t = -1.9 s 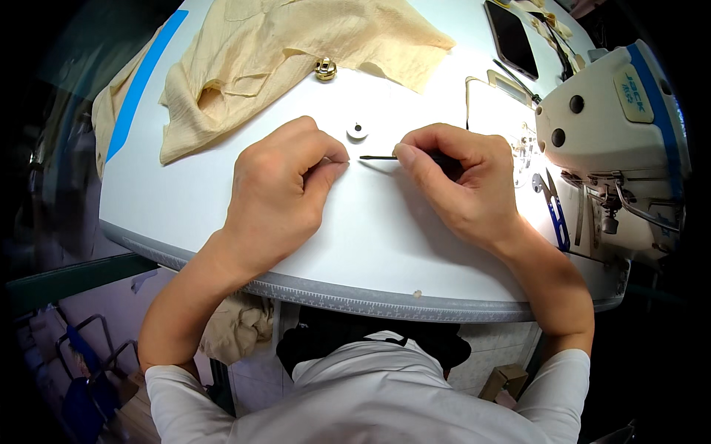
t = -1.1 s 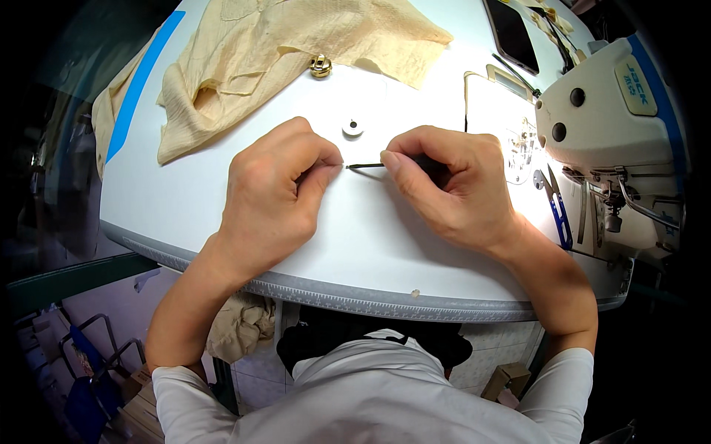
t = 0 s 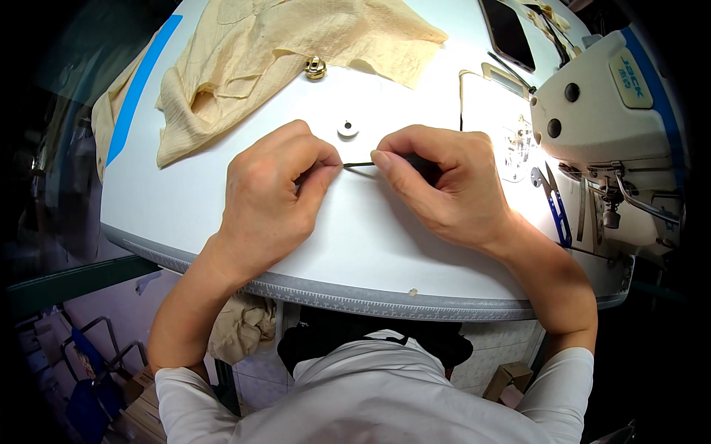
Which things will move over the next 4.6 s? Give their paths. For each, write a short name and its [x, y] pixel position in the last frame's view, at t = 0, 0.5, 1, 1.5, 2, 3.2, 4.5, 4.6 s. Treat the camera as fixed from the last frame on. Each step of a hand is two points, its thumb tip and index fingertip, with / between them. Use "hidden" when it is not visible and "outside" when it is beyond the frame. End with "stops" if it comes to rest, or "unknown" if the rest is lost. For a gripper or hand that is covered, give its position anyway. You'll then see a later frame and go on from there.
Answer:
small black-handled screwdriver: [391, 163] [392, 164] [398, 153] [397, 150] [356, 126] [395, 57] [387, 59] [387, 59]
silver bobbin case: hidden hidden [285, 138] [294, 147] [271, 136] [362, 75] stops
left hand: [328, 170]/[327, 168] [321, 168]/[324, 164] [299, 141]/[316, 129] [303, 149]/[311, 143] [283, 139]/[298, 132] [374, 84]/[371, 67] stops
right hand: [383, 160]/[383, 157] [384, 160]/[384, 157] [393, 150]/[391, 150] [395, 151]/[385, 145] [351, 165]/[359, 155] [376, 67]/[375, 70] [378, 67]/[360, 66] [379, 66]/[361, 65]

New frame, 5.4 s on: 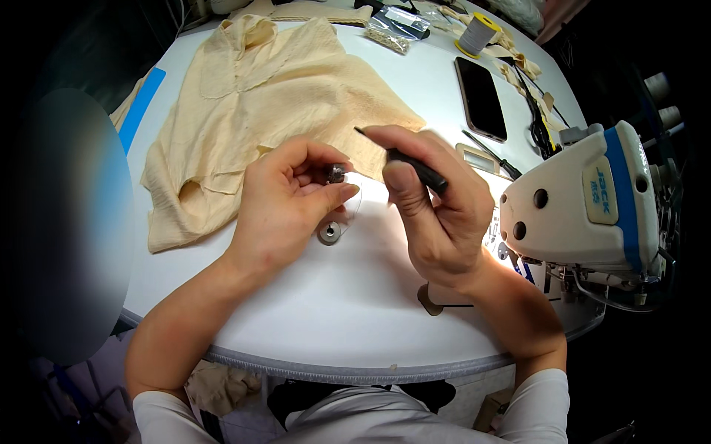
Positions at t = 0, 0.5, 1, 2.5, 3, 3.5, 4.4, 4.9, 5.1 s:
small black-handled screwdriver: [398, 157] [396, 163] [395, 169] [393, 174] [396, 174] [390, 173] [397, 158] [387, 138] [383, 144]
silver bobbin case: [336, 174] [337, 172] [336, 175] [335, 177] [337, 178] [337, 179] [337, 173] [332, 155] [331, 155]
left hand: [351, 188]/[347, 166] [350, 187]/[349, 166] [346, 193]/[348, 168] [341, 192]/[347, 170] [346, 190]/[352, 172] [347, 190]/[350, 172] [340, 188]/[349, 162] [334, 162]/[329, 152] [333, 162]/[328, 153]
right hand: [391, 166]/[374, 133] [404, 156]/[400, 155] [403, 163]/[403, 163] [391, 175]/[398, 171] [378, 169]/[401, 174] [388, 166]/[399, 173] [402, 150]/[405, 149] [390, 154]/[395, 136] [386, 159]/[391, 141]

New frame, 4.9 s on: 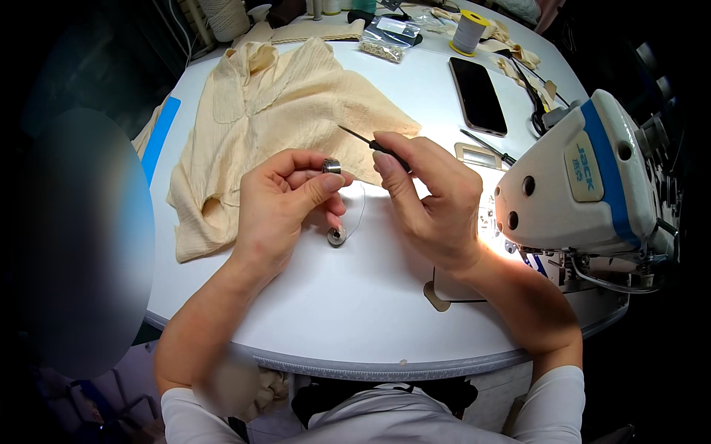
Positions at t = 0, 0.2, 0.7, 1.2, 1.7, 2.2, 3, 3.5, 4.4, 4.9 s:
small black-handled screwdriver: [377, 147] [373, 152] [381, 160] [376, 171] [377, 171] [376, 177] [378, 148] [368, 162] [357, 172] hidden
round metal bobbin with thread: [337, 235] [337, 235] [337, 235] [337, 235] [337, 235] [337, 235] [337, 235] [337, 235] [337, 235] [357, 180]
silver bobbin case: [332, 166] [331, 167] [325, 167] [327, 170] [327, 172] [328, 174] [327, 170] [333, 170] [300, 148] [333, 168]
left hand: [333, 173]/[330, 164] [333, 173]/[329, 165] [333, 181]/[327, 154] [335, 182]/[332, 157] [334, 185]/[335, 159] [334, 185]/[335, 163] [328, 178]/[337, 154] [329, 176]/[341, 160] [314, 153]/[306, 139] [330, 179]/[338, 155]
right hand: [381, 160]/[383, 143] [377, 165]/[380, 148] [386, 165]/[390, 156] [377, 174]/[381, 167] [375, 174]/[379, 167] [367, 182]/[377, 175] [380, 168]/[374, 149] [372, 184]/[366, 156] [364, 205]/[363, 185] [365, 162]/[348, 182]

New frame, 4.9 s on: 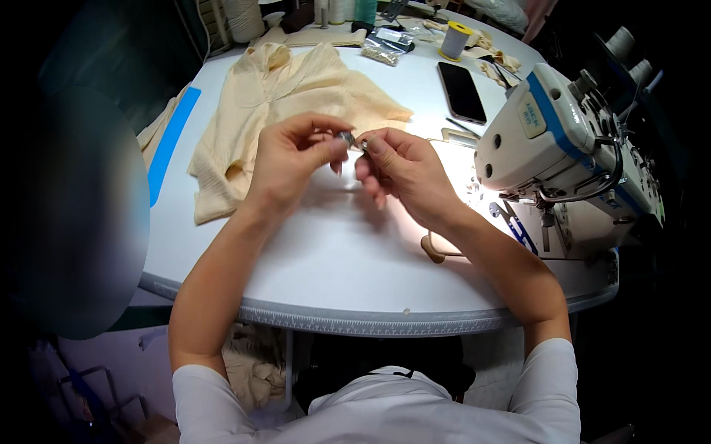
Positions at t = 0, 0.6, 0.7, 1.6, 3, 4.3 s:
silver bobbin case: [344, 139] [353, 151] [350, 153] [349, 155] [349, 156] [301, 264]
left hand: [341, 147]/[348, 128] [353, 159]/[356, 143] [349, 161]/[350, 147] [348, 158]/[354, 141] [348, 157]/[352, 142] [301, 258]/[290, 217]
right hand: [371, 132]/[356, 150] [368, 159]/[357, 160] [372, 155]/[365, 154] [375, 152]/[369, 153] [387, 138]/[380, 148] [315, 217]/[309, 243]

